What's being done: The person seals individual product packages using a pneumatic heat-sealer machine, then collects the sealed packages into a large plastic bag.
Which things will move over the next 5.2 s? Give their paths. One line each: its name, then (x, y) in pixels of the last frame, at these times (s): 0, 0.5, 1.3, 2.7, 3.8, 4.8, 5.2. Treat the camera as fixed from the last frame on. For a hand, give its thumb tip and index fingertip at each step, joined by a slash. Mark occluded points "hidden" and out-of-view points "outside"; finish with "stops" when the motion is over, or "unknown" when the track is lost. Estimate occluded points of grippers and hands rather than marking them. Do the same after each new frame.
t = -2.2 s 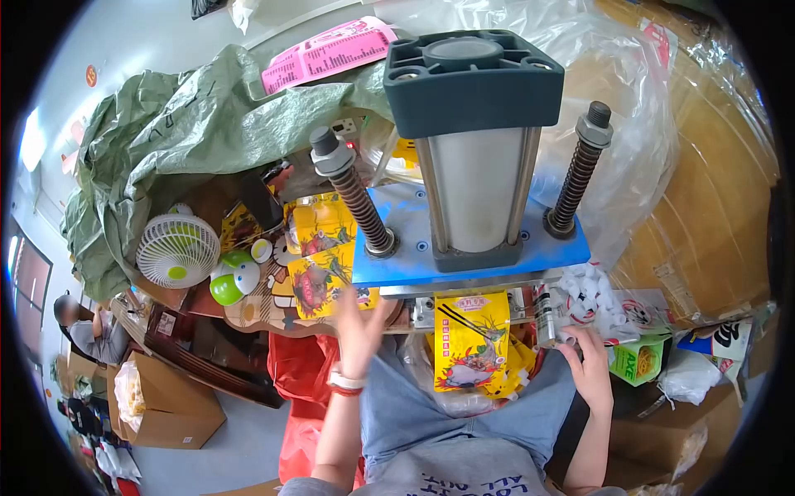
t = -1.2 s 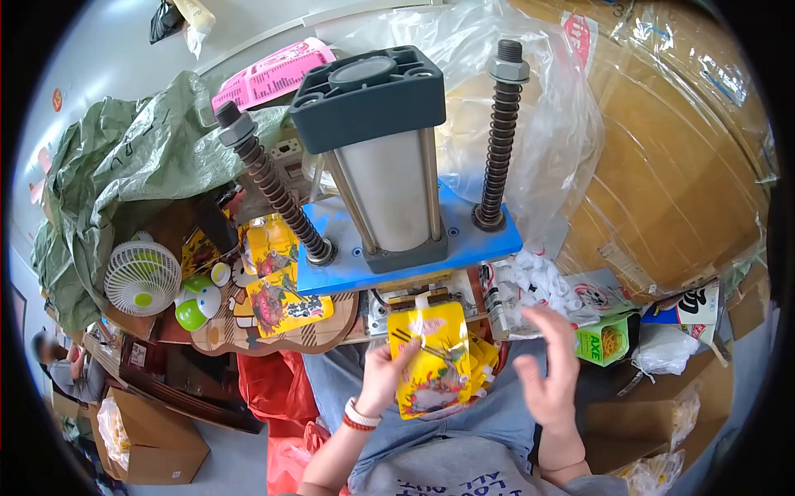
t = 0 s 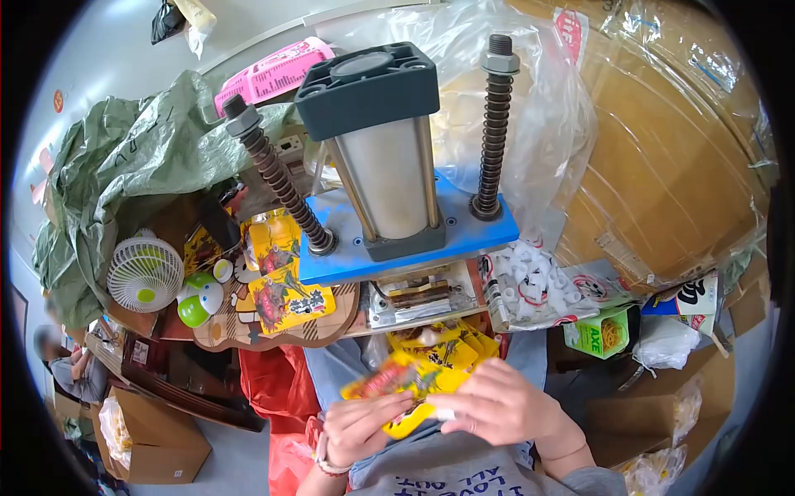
yellow printed pouch: (404, 384) (426, 336) (423, 312) hidden hidden hidden hidden
yellow printed pouch: (292, 301) (292, 301) (377, 356) (421, 320) hidden hidden hidden
yellow printed pouch: hidden hidden (288, 299) (374, 359) (420, 327) hidden hidden
yellow printed pouch: hidden hidden hidden hidden hidden (343, 342) (416, 386)
stack of yellow pouches: (273, 243) (273, 243) (273, 243) (273, 243) (274, 247) (284, 269) (284, 269)
white plastic spout: hidden hidden hidden hidden (508, 330) (458, 391) (442, 382)
left hand: (400, 410)/(407, 401) (403, 304)/(409, 308) (372, 391)/(385, 378) (377, 391)/(385, 377) (316, 258)/(303, 234) (334, 365)/(334, 347) (410, 392)/(412, 382)
right hand: (441, 426)/(427, 390) (516, 314)/(521, 305) (420, 402)/(420, 377) (424, 402)/(418, 384) (497, 340)/(503, 318) (439, 404)/(454, 381) (430, 404)/(436, 362)

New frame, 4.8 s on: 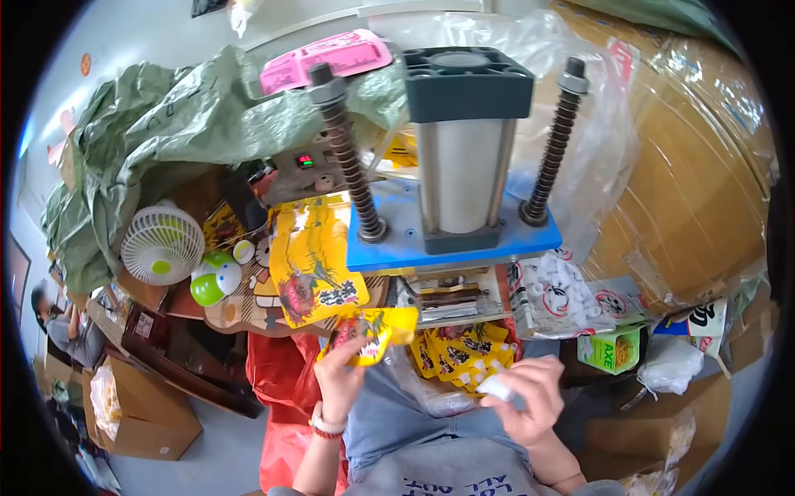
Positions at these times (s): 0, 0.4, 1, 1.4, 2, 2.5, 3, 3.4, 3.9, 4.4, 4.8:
yellow printed pouch: (370, 335) (447, 384) (453, 333) (453, 333) hidden hidden hidden hidden hidden hidden hidden
yellow printed pouch: (320, 295) (320, 295) (320, 295) (376, 344) (453, 342) (453, 332) (453, 332) hidden hidden hidden hidden
clear plastic bag: (437, 384) (437, 384) (437, 384) (437, 384) (437, 384) (454, 396) (448, 395) (490, 400) (501, 405) (475, 382) (465, 373)
white plastic spout: (496, 388) (478, 379) hidden hidden hidden hidden hidden hidden hidden hidden hidden
white plastic spout: hidden hidden hidden (492, 378) (447, 286) (444, 282) (441, 279) hidden hidden hidden hidden
left hand: (360, 357)/(363, 339) (439, 389)/(442, 380) (387, 301)/(349, 276) (368, 371)/(376, 351) (440, 326)/(443, 331) (409, 360)/(394, 351) (390, 368)/(393, 369) (332, 387)/(337, 392) (414, 418)/(414, 421) (487, 417)/(493, 413) (482, 358)/(479, 353)
right hand: (474, 401)/(494, 378) (463, 401)/(475, 359) (543, 323)/(539, 311) (493, 390)/(504, 373) (538, 387)/(544, 365) (527, 328)/(529, 321) (528, 333)/(528, 328) (584, 356)/(582, 359) (544, 396)/(543, 410) (460, 400)/(454, 405) (477, 367)/(468, 363)

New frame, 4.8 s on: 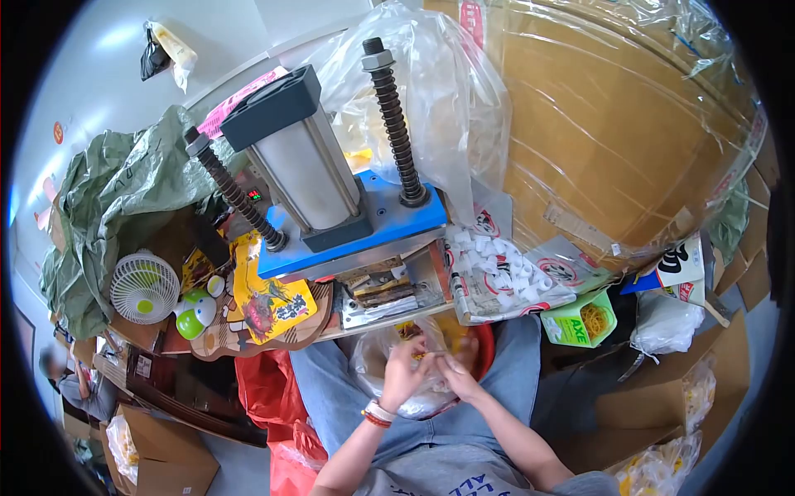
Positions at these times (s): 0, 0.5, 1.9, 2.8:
clear plastic bag: (404, 366) (392, 366) (366, 371) (397, 372)
left hand: (429, 351)/(425, 345) (427, 379)/(421, 369) (423, 355)/(423, 342) (374, 338)/(374, 338)
right hand: (435, 361)/(429, 358) (438, 392)/(433, 389) (434, 352)/(425, 348) (416, 361)/(418, 352)

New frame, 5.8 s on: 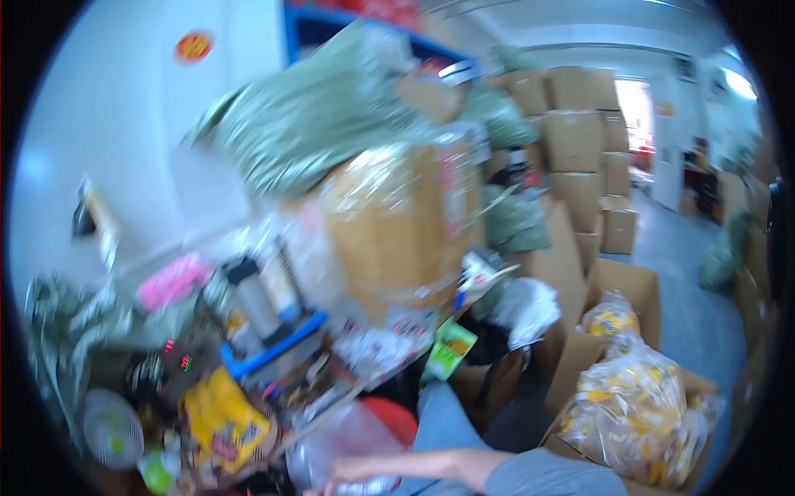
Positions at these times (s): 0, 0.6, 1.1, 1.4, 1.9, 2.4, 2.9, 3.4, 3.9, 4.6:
yellow printed pouch: hidden hidden hidden hidden hidden hidden hidden hidden (226, 417) (264, 437)
stack of yellow pouches: (226, 419) (226, 419) (226, 419) (226, 419) (226, 419) (220, 415) (212, 414) (212, 407) (215, 401) (215, 401)
clear plastic bag: hidden (360, 465) (376, 466) (383, 464) (363, 443) stops

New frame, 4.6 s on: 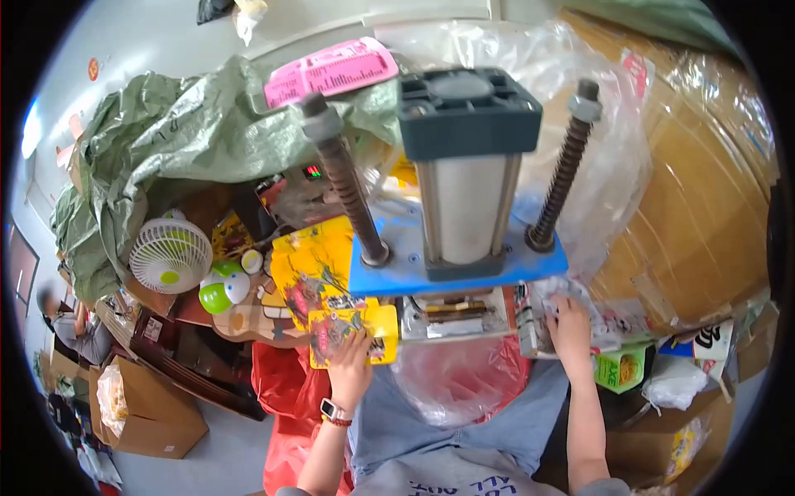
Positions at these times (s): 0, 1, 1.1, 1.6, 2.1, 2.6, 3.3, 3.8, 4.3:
yellow printed pouch: (354, 337) (462, 359) (461, 347) (462, 338) (462, 338) hidden hidden hidden hidden
yellow printed pouch: hidden (335, 300) (335, 300) (353, 321) (425, 381) (461, 342) (460, 350) hidden hidden
yellow printed pouch: hidden hidden hidden hidden (334, 297) (334, 297) (379, 357) (458, 369) (460, 357)
white plastic spout: hidden hidden hidden hidden hidden hidden (478, 380) (458, 312) hidden
left hand: (367, 357)/(368, 335) (452, 354)/(455, 358) (449, 337)/(453, 337) (373, 349)/(361, 321) (407, 410)/(419, 394) (452, 331)/(457, 330) (370, 377)/(375, 362) (449, 358)/(452, 360) (378, 333)/(350, 298)
right hand: (553, 315)/(557, 302) (531, 362)/(555, 319) (562, 333)/(580, 307) (559, 346)/(563, 332) (455, 430)/(455, 401) (548, 338)/(560, 314) (473, 396)/(481, 376) (531, 353)/(551, 316) (556, 332)/(562, 312)

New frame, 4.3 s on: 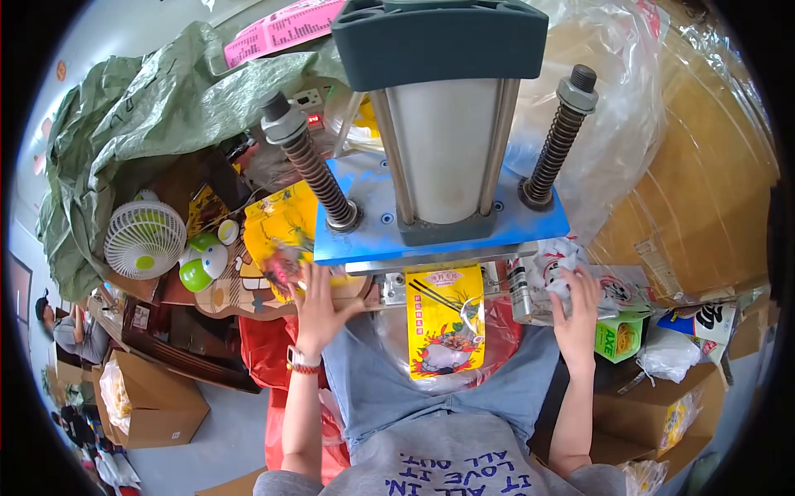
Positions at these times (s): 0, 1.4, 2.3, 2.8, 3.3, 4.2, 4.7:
yellow printed pouch: (292, 269) (341, 357) hidden hidden hidden (441, 409) (449, 317)
clear plastic bag: (443, 378) (438, 354) hidden hidden hidden (464, 378) (464, 378)
white plastic spout: (559, 289) hidden hidden hidden hidden (463, 407) hidden
left hand: (359, 299)/(326, 264) (326, 346)/(337, 339) unknown
right hand: (552, 299)/(558, 277) (472, 357)/(470, 352) unknown

